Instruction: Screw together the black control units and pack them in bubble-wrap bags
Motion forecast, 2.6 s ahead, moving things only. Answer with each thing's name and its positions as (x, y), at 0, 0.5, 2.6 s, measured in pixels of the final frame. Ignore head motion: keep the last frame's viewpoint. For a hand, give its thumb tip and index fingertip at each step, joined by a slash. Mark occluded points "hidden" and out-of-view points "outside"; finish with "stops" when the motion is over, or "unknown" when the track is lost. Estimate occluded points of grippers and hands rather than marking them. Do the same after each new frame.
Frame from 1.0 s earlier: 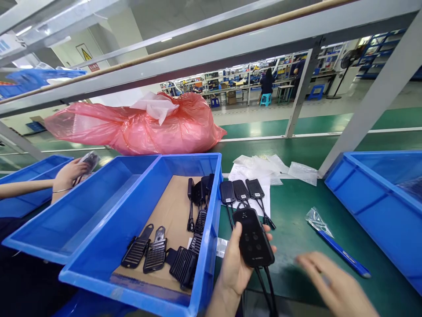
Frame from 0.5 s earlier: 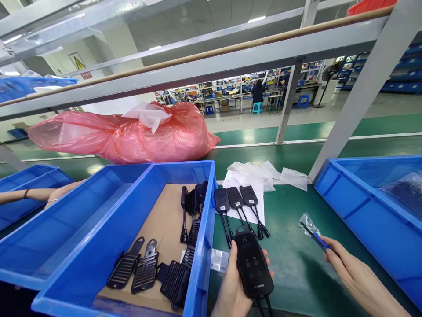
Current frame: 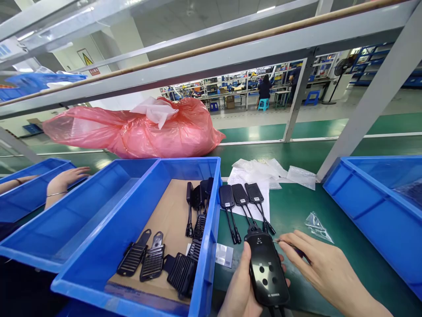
black control unit with cables: (266, 269) (267, 271) (332, 216)
blue-handled tool: (297, 251) (294, 247) (366, 258)
bubble-wrap bag: (254, 173) (254, 173) (275, 181)
left hand: (244, 239)/(275, 248) (245, 242)/(274, 249) (280, 199)/(282, 200)
right hand: (284, 244)/(281, 248) (295, 243)/(284, 246) (344, 242)/(328, 259)

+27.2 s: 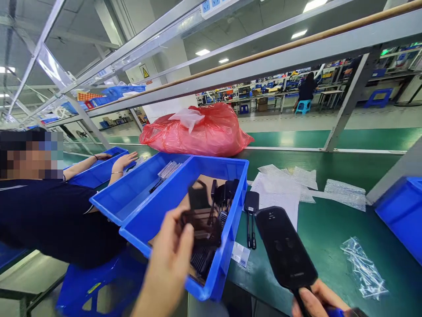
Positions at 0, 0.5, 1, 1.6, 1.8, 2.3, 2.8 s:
black control unit with cables: hidden (295, 262) (284, 254) (283, 262) stops
blue-handled tool: hidden hidden hidden (314, 247) (317, 248) (318, 251) (328, 263)
black ribbed bracket: (201, 218) (280, 244) (273, 231) (274, 235) stops
left hand: (195, 216)/(193, 207) (271, 248)/(286, 247) (277, 250)/(282, 243) (276, 260)/(275, 244) (276, 260)/(274, 244) (277, 263)/(275, 245) (277, 259)/(274, 244)

